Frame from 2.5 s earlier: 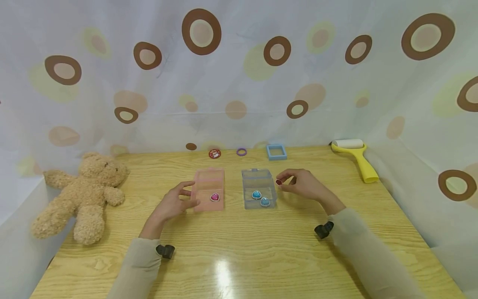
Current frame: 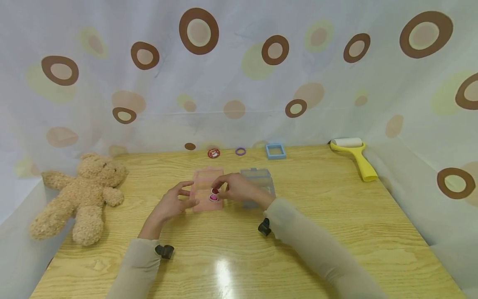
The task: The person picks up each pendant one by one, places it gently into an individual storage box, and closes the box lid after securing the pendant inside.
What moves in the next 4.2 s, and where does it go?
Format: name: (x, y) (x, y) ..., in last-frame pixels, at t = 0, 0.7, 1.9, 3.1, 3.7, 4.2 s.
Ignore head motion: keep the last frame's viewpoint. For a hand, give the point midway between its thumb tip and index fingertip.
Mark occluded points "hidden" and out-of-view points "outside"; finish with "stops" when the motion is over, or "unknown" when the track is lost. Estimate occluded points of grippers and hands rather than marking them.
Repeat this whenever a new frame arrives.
pink heart pendant: (215, 191) (212, 193) (209, 205) stops
right hand: (221, 191) (217, 194) (218, 190) (223, 176) stops

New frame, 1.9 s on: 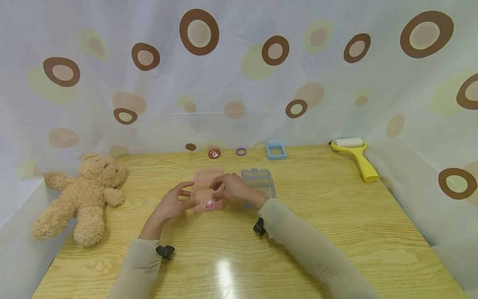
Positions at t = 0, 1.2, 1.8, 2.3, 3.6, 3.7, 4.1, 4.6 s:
right hand: (219, 191) (223, 177) (225, 176) (224, 175) (226, 168) (226, 167) (225, 169) (223, 180)

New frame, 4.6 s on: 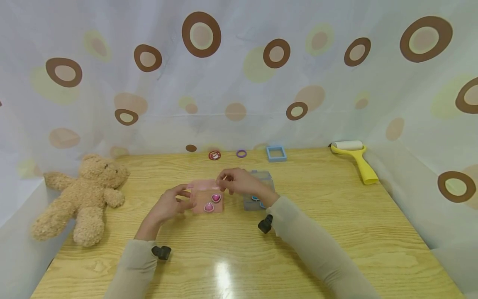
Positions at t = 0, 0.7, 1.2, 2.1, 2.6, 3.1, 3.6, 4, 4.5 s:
left hand: (201, 193) (201, 193) (201, 192) (201, 187) (213, 186) (232, 188) (246, 192) (250, 192) (252, 192)
right hand: (223, 182) (224, 190) (224, 192) (236, 182) (251, 174) (264, 170) (270, 170) stops

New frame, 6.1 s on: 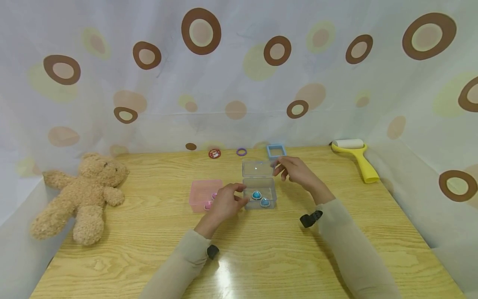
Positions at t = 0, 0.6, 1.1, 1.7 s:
right hand: (279, 162) (277, 179) (277, 183) (276, 185)

